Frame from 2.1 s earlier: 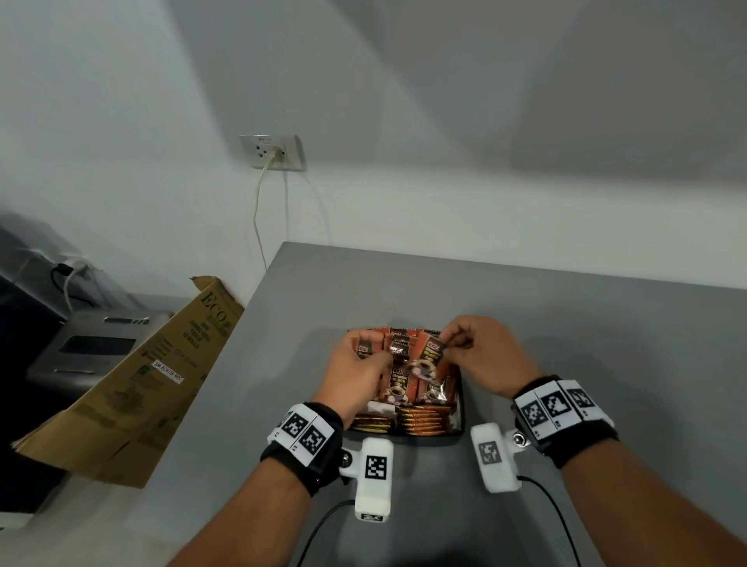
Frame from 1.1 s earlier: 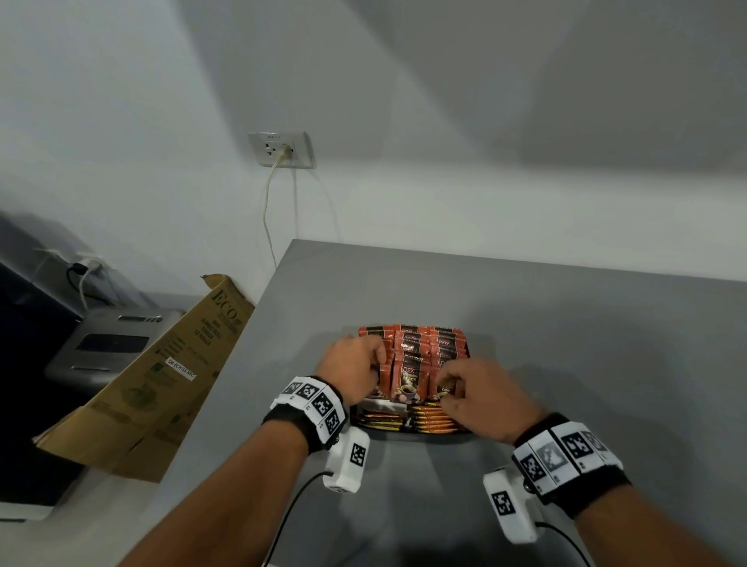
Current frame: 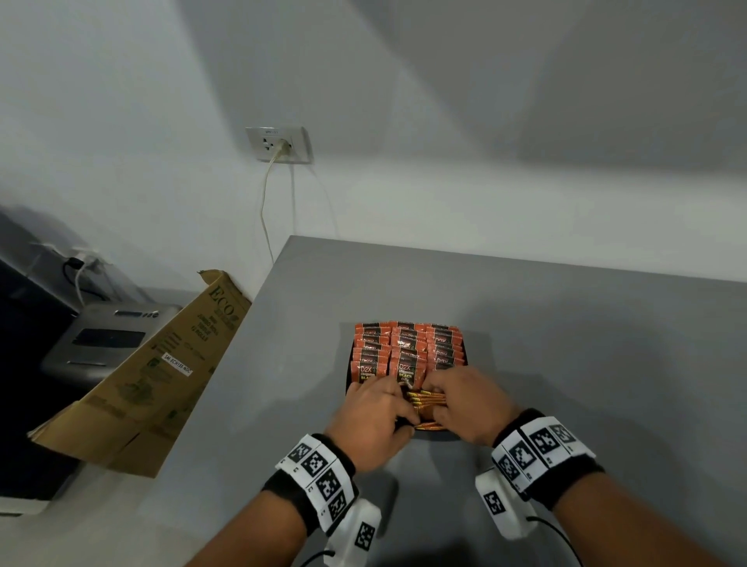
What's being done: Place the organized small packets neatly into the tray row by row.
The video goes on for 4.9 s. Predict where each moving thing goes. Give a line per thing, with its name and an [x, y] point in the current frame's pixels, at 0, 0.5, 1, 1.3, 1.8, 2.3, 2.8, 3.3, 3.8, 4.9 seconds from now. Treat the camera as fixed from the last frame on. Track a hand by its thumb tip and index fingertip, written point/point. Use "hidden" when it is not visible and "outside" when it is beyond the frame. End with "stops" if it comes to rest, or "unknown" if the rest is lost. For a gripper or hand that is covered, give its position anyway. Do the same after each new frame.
bunch of orange coffee packets: [425, 401] [439, 373] [398, 362] [400, 367] [393, 360] [391, 361] [401, 354] [406, 343] [406, 352] [409, 347]
orange packet with yellow label: hidden hidden hidden hidden hidden hidden [383, 378] [387, 395] stops
left hand: [416, 425]/[424, 416] [426, 414]/[416, 399] [412, 347]/[426, 341] [409, 351]/[422, 339] [396, 322]/[402, 319] [400, 347]/[401, 323] [388, 321]/[401, 327] [407, 352]/[398, 319] [408, 347]/[405, 323] [393, 343]/[398, 327]
right hand: [426, 408]/[416, 391] [446, 376]/[449, 367] [405, 364]/[412, 319] [394, 397]/[373, 333] [421, 340]/[420, 319] [414, 349]/[420, 314] [429, 335]/[421, 329] [427, 349]/[424, 335] [421, 358]/[406, 342] [432, 341]/[415, 326]

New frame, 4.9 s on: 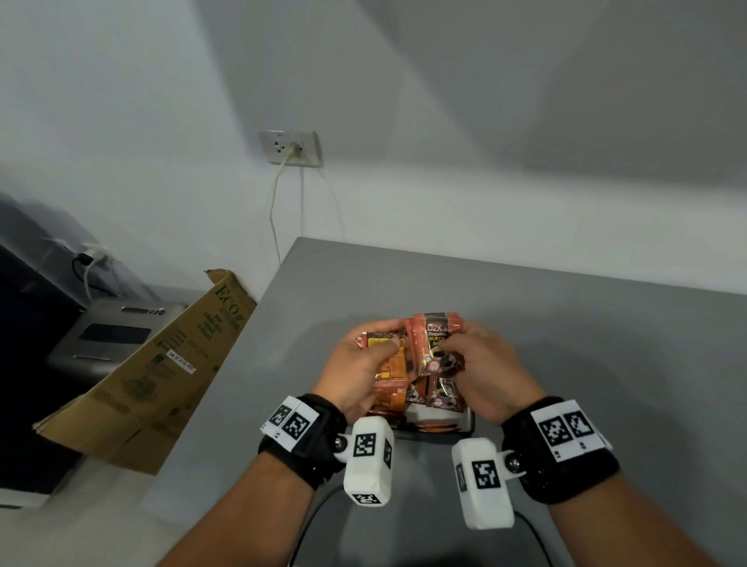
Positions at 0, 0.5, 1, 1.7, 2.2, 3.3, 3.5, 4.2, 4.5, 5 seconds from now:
bunch of orange coffee packets: [414, 348] [418, 346] [423, 346] [435, 329] [401, 354] [372, 344] [370, 347] [396, 369] [401, 371] [379, 371]
red and black coffee packet: hidden hidden hidden hidden hidden [442, 359] [440, 394] [444, 395] [443, 396] hidden
left hand: [398, 345]/[404, 329] [384, 310]/[407, 337] [402, 351]/[386, 318] [391, 336]/[383, 332] [415, 353]/[430, 339] [381, 336]/[376, 317] [381, 343]/[377, 325] [391, 389]/[411, 366] [393, 392]/[414, 368] [386, 396]/[397, 359]
right hand: [437, 344]/[421, 328] [428, 342]/[417, 324] [437, 349]/[426, 328] [449, 334]/[444, 315] [406, 351]/[406, 310] [447, 347]/[445, 345] [449, 383]/[440, 380] [441, 374]/[440, 374] [438, 375]/[435, 378] [413, 386]/[397, 369]

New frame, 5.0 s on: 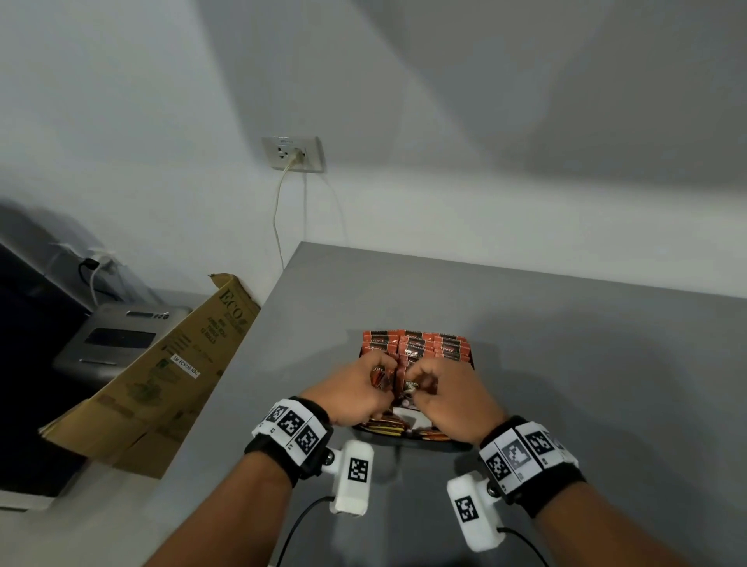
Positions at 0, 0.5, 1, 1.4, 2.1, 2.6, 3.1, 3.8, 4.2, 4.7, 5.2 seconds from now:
bunch of orange coffee packets: [382, 378] [376, 382] [386, 399] [372, 381] [356, 376] [373, 410] [362, 373] [361, 368] [391, 375] hidden hidden
red and black coffee packet: hidden hidden [417, 381] [412, 390] [399, 346] [377, 381] hidden hidden hidden hidden hidden
red and black coffee packet: hidden hidden hidden hidden hidden hidden hidden hidden [396, 379] [446, 408] [448, 411]
left hand: [389, 403]/[400, 366] [397, 419]/[400, 379] [383, 416]/[402, 406] [383, 396]/[397, 381] [375, 390]/[376, 378] [369, 426]/[389, 412] [372, 397]/[379, 365] [371, 375]/[379, 365] [398, 392]/[398, 371] [380, 417]/[393, 394] [386, 426]/[400, 408]
right hand: [416, 393]/[400, 376] [388, 392]/[386, 381] [430, 371]/[421, 369] [430, 382]/[411, 381] [417, 341]/[413, 344] [392, 380]/[372, 385] [384, 366]/[369, 351] [437, 382]/[424, 386] [410, 377]/[403, 369] [460, 396]/[447, 395] [442, 399]/[437, 391]

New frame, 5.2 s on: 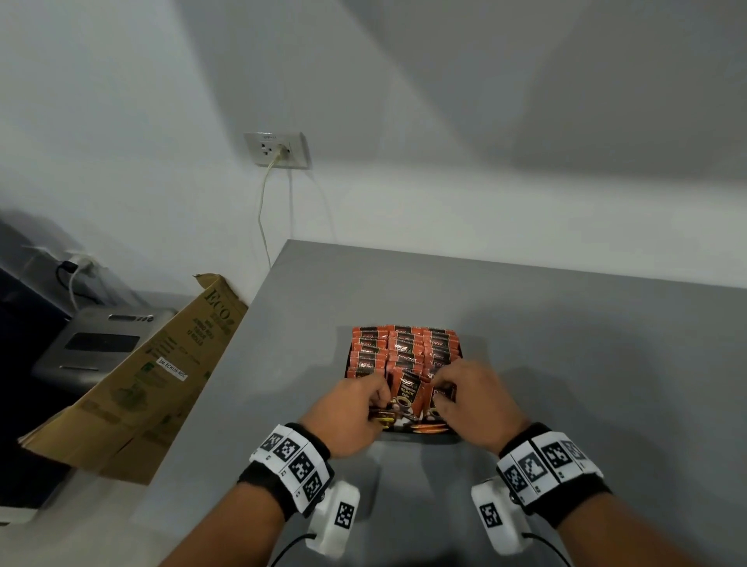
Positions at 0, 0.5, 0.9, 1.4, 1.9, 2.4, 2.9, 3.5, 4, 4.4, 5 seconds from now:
bunch of orange coffee packets: [383, 415] [380, 397] [394, 355] [395, 370] [395, 359] [395, 362] [386, 348] [407, 349] stops
left hand: [378, 420]/[391, 403] [363, 378]/[376, 371] [383, 336]/[379, 325] [405, 363]/[417, 349] [409, 355]/[402, 326] [410, 342]/[406, 330] [402, 351]/[394, 324] [405, 343]/[400, 332] [396, 351]/[390, 319] [401, 346]/[397, 326] [397, 350]/[391, 320]
right hand: [433, 392]/[428, 384] [418, 396]/[414, 366] [392, 371]/[389, 335] [389, 404]/[372, 329] [415, 348]/[408, 336] [404, 358]/[407, 338] [419, 372]/[410, 361] [423, 346]/[426, 332] [424, 347]/[425, 334] [422, 342]/[415, 331] [426, 348]/[425, 331]

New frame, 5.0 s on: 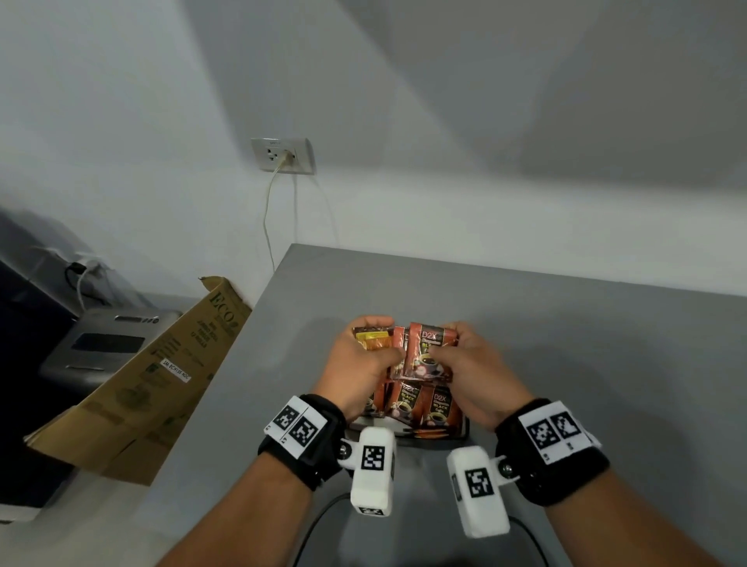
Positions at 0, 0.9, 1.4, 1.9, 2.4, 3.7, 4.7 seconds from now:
bunch of orange coffee packets: [407, 351] [409, 349] [448, 345] [413, 343] [392, 363] [330, 353] [326, 355]
red and black coffee packet: hidden hidden hidden hidden hidden [378, 397] [369, 375]
left hand: [398, 355]/[392, 325] [390, 362]/[381, 339] [364, 342]/[386, 331] [388, 354]/[382, 343] [406, 353]/[421, 348] [344, 343]/[337, 323] [348, 359]/[339, 341]
right hand: [426, 353]/[426, 336] [452, 335]/[446, 321] [453, 341]/[443, 323] [425, 345]/[429, 319] [391, 368]/[387, 319] [401, 380]/[384, 384] [389, 363]/[380, 360]

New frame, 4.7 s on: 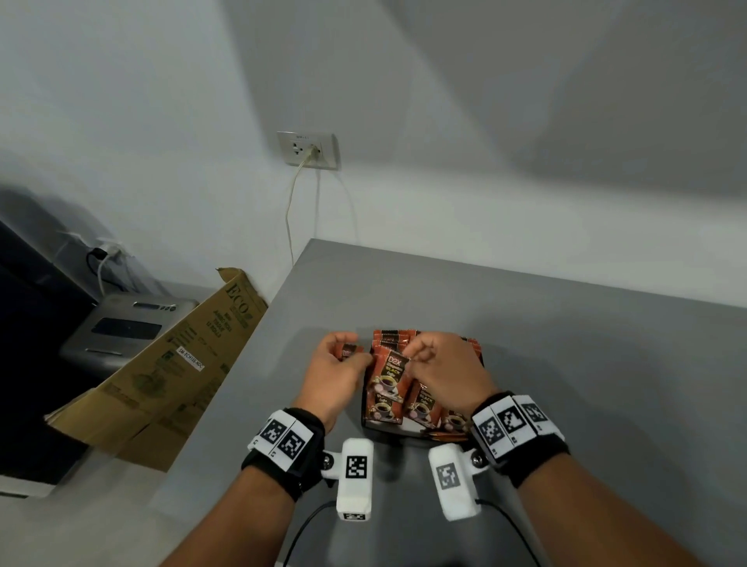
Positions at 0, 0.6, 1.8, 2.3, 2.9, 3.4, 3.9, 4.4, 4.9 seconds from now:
bunch of orange coffee packets: [347, 352] [352, 358] [397, 373] [431, 399] [431, 407] [430, 407] [425, 399] hidden hidden
red and black coffee packet: [390, 374] [383, 402] hidden hidden hidden hidden hidden hidden hidden
red and black coffee packet: hidden hidden [409, 380] [464, 408] [458, 410] [460, 405] [458, 407] [458, 407] hidden
red and black coffee packet: hidden hidden hidden hidden hidden hidden hidden [443, 366] [418, 410]
left hand: [368, 357]/[361, 338] [366, 372]/[363, 347] [412, 394]/[412, 361] [439, 433]/[448, 400] [437, 445]/[446, 408] [439, 445]/[444, 411] [434, 415]/[445, 396] [411, 381]/[408, 364] [387, 404]/[401, 389]
right hand: [410, 364]/[402, 360] [405, 393]/[392, 395] [427, 371]/[420, 357] [481, 398]/[467, 395] [458, 412]/[457, 387] [458, 414]/[457, 380] [471, 409]/[468, 365] [453, 359]/[447, 354] [437, 399]/[422, 384]

